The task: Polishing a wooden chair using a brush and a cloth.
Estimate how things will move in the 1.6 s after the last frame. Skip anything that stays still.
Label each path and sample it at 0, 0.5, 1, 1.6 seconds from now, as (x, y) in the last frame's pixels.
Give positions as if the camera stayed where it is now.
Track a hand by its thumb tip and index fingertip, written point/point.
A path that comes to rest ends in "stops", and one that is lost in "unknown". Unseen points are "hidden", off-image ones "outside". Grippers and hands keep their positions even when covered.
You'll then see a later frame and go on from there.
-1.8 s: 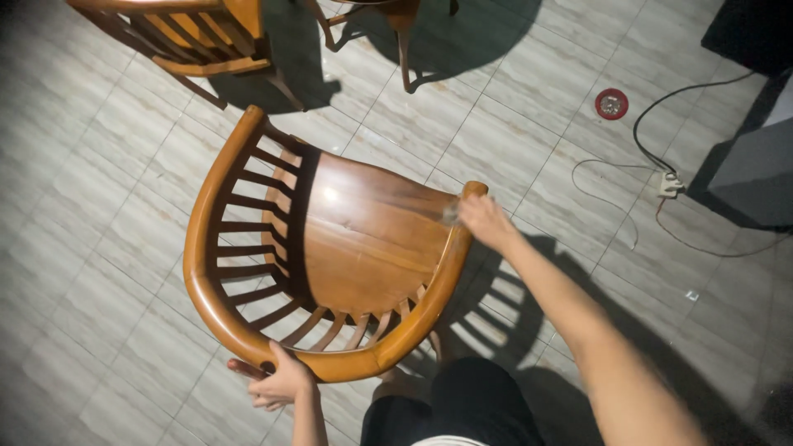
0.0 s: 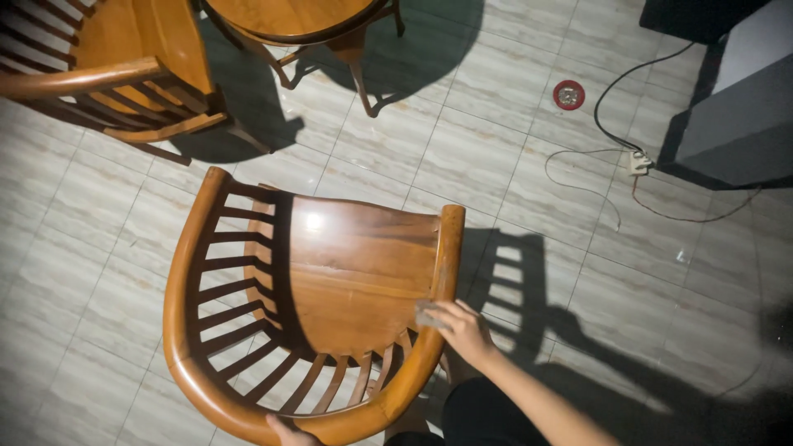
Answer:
small grey cloth: (429, 313) (464, 208) (459, 274) (467, 246)
right hand: (434, 321)/(425, 310) (458, 213)/(465, 213) (456, 278)/(454, 282) (465, 241)/(461, 243)

